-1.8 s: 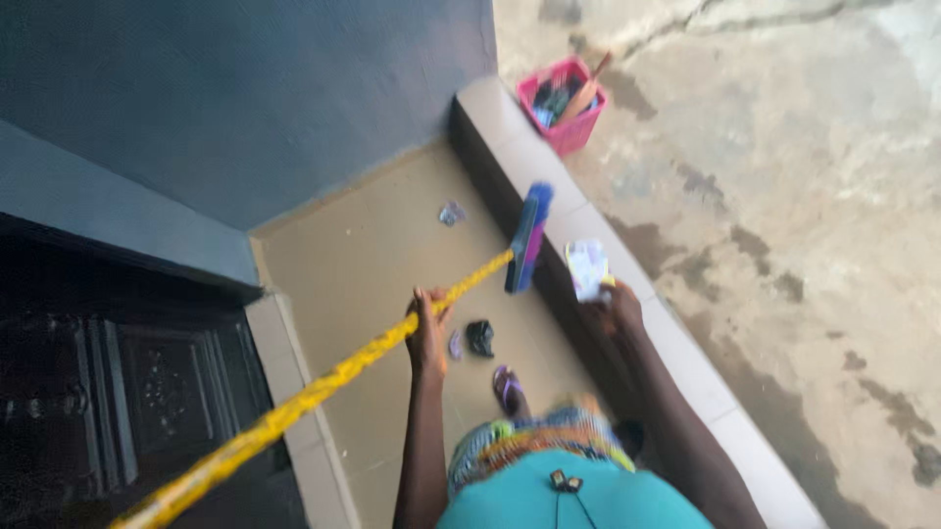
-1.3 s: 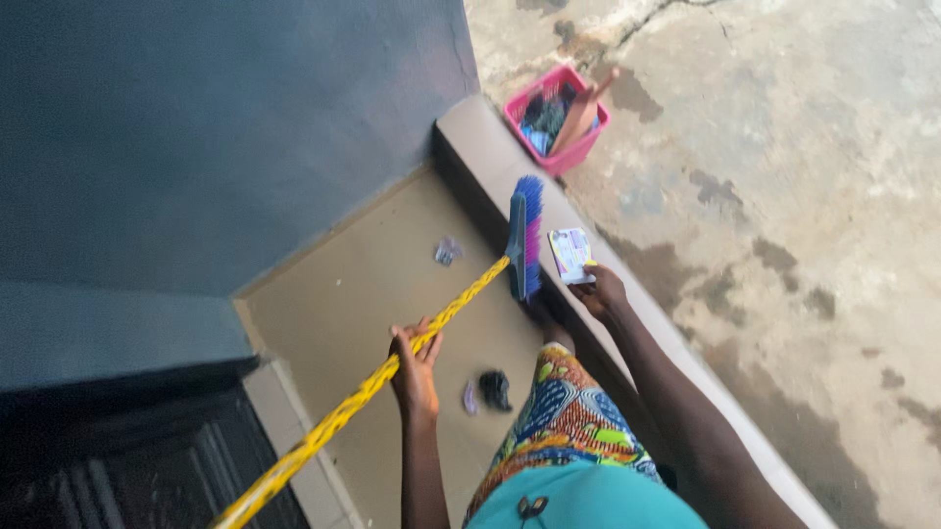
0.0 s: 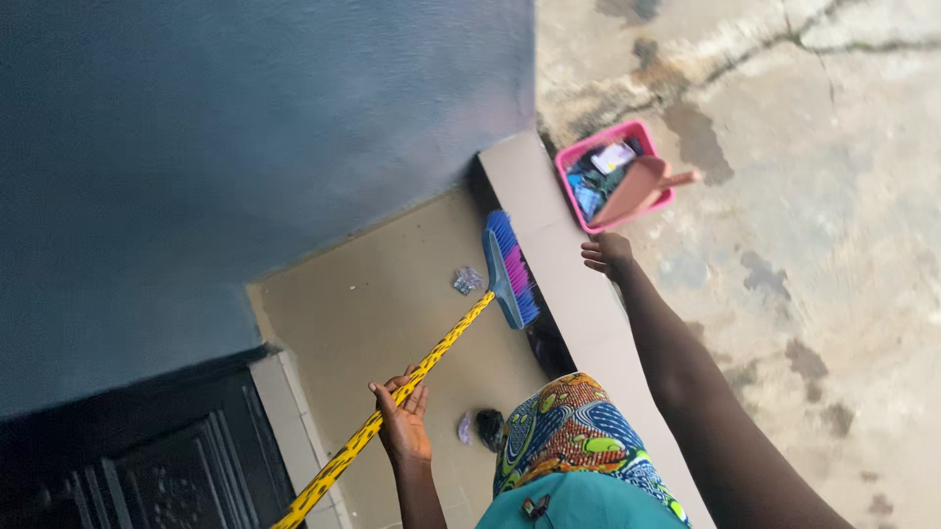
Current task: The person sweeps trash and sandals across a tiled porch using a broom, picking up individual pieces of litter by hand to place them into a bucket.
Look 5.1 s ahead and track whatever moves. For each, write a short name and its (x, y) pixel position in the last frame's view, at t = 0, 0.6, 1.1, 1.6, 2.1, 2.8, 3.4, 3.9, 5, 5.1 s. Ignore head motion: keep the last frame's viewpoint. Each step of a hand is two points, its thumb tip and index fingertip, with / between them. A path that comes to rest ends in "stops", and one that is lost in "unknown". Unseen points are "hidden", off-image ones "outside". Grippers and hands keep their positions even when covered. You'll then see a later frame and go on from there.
broom with yellow patterned handle and blue-pink head: (407, 388) (385, 461) outside outside outside outside outside outside outside outside
left hand: (372, 387)/(404, 382) (362, 465)/(385, 446) outside outside outside outside outside outside outside outside
right hand: (590, 233)/(587, 234) (472, 260)/(468, 264) (375, 452)/(380, 451) outside outside outside outside outside outside outside

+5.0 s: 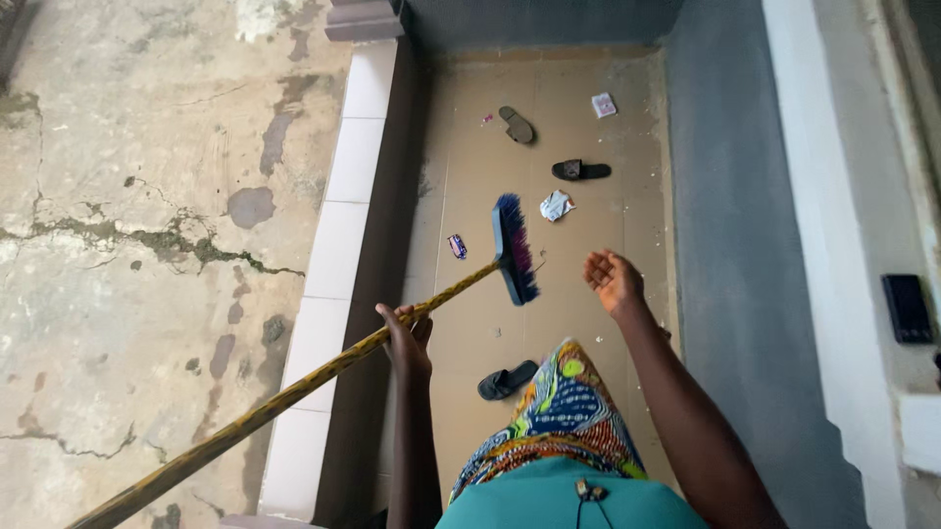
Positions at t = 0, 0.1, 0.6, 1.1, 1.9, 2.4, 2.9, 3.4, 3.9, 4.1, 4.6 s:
broom with yellow patterned handle and blue-pink head: (403, 322) (404, 297) (411, 166) (393, 99) (415, 86) (433, 101) (434, 96) (404, 70) (377, 72) (370, 61) (380, 82)
small pink candy wrapper: (485, 119) (485, 119) (485, 119) (485, 119) (485, 119) (485, 119) (498, 114) (500, 58) (465, 35) (442, 23) (435, 17)
left hand: (379, 310)/(408, 312) (381, 284)/(410, 286) (386, 157)/(412, 161) (370, 92)/(394, 97) (399, 83)/(414, 90) (402, 98)/(419, 100) (404, 95)/(420, 97) (389, 68)/(406, 73) (368, 58)/(387, 63) (359, 45)/(380, 50) (366, 64)/(383, 69)
right hand: (609, 253)/(601, 251) (607, 226)/(600, 226) (595, 85)/(586, 93) (549, 49)/(547, 53) (505, 104)/(506, 105) (502, 132)/(501, 129) (498, 129)/(502, 123) (493, 72)/(502, 76) (459, 37)/(464, 46) (435, 24)/(438, 36) (427, 12)/(429, 26)

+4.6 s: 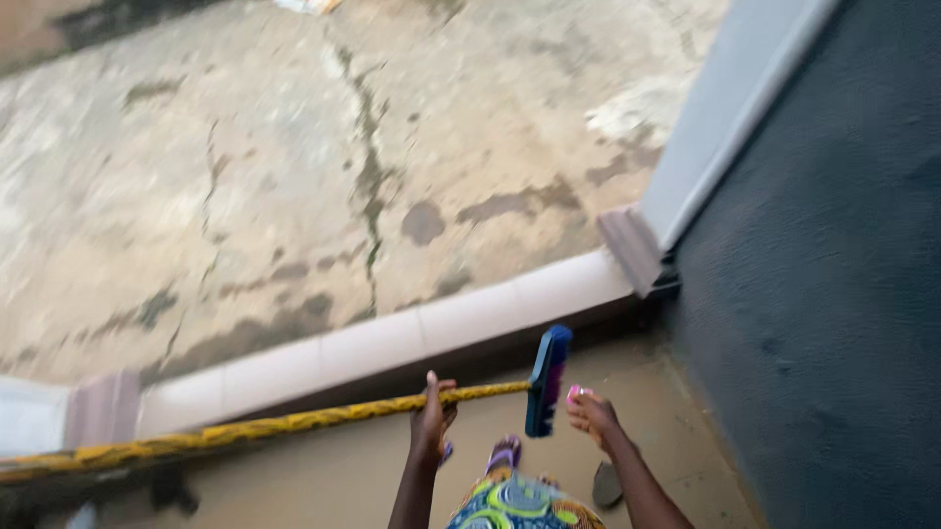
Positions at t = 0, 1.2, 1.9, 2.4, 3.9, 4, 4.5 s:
broom with yellow patterned handle and blue-pink head: (421, 400) outside outside outside outside outside outside
small pink candy wrapper: (576, 394) (244, 481) (35, 520) outside outside outside outside
left hand: (429, 377)/(453, 384) outside outside outside outside outside outside
right hand: (569, 387)/(567, 386) (250, 477)/(253, 481) (55, 512)/(57, 518) outside outside outside outside

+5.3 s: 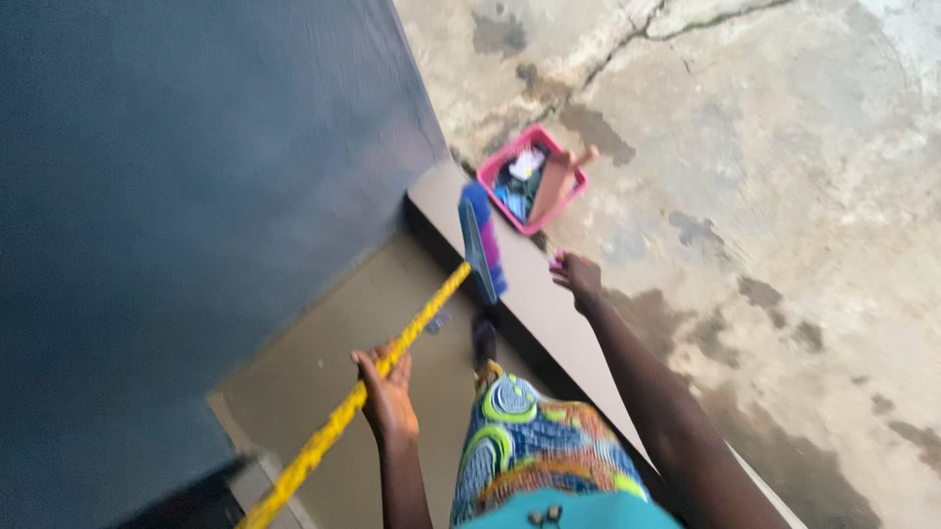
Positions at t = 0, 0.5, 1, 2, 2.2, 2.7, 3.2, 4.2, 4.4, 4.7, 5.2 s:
broom with yellow patterned handle and blue-pink head: (391, 357) (369, 256) (412, 208) (734, 500) outside outside outside outside outside outside outside
left hand: (354, 357)/(384, 351) (330, 249)/(359, 263) (386, 191)/(407, 214) (760, 487)/(739, 504) outside outside outside outside outside outside outside
right hand: (565, 254)/(557, 258) (542, 191)/(541, 195) (581, 221)/(573, 225) outside outside outside outside outside outside outside outside

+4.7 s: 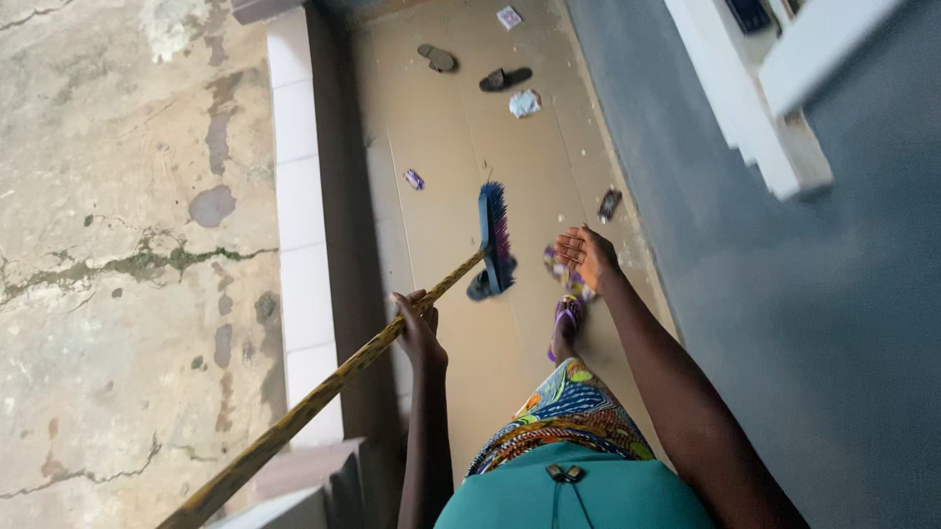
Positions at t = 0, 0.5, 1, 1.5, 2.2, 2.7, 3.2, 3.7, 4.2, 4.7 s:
broom with yellow patterned handle and blue-pink head: (413, 312) (424, 187) (421, 78) outside outside (449, 35) (452, 81) outside outside outside
small flat white box with red print: (509, 18) (509, 18) (509, 18) (509, 18) (509, 18) (509, 18) (514, 33) (517, 10) outside outside
left hand: (395, 300)/(421, 298) (403, 175)/(427, 181) (405, 64)/(425, 72) outside outside (405, 32)/(425, 34) (397, 75)/(420, 77) outside outside outside
right hand: (584, 226)/(568, 233) (585, 106)/(572, 119) (579, 29)/(572, 43) outside outside (515, 46)/(525, 44) (517, 54)/(526, 30) (513, 32)/(535, 17) outside outside

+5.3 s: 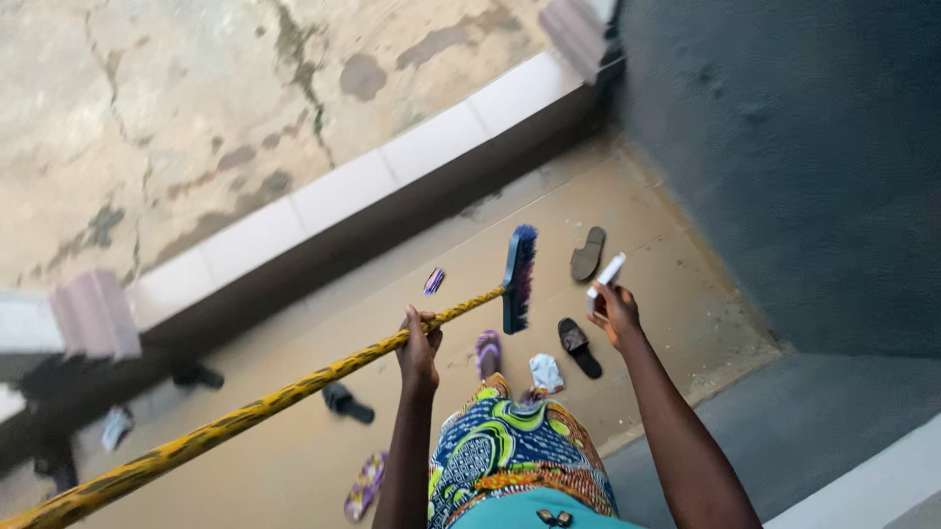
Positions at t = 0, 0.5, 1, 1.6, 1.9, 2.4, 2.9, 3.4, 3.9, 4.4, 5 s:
broom with yellow patterned handle and blue-pink head: (415, 332) (274, 442) outside outside outside outside outside outside outside outside outside
small flat white box with red print: (607, 275) (440, 275) (241, 321) (111, 344) (37, 353) outside outside outside outside outside outside
left hand: (407, 311)/(427, 320) (272, 413)/(297, 414) (139, 515)/(172, 506) outside outside outside outside outside outside outside outside
right hand: (596, 285)/(600, 288) (432, 285)/(442, 281) (239, 328)/(253, 322) (116, 348)/(131, 346) (53, 355)/(68, 354) outside outside outside outside outside outside

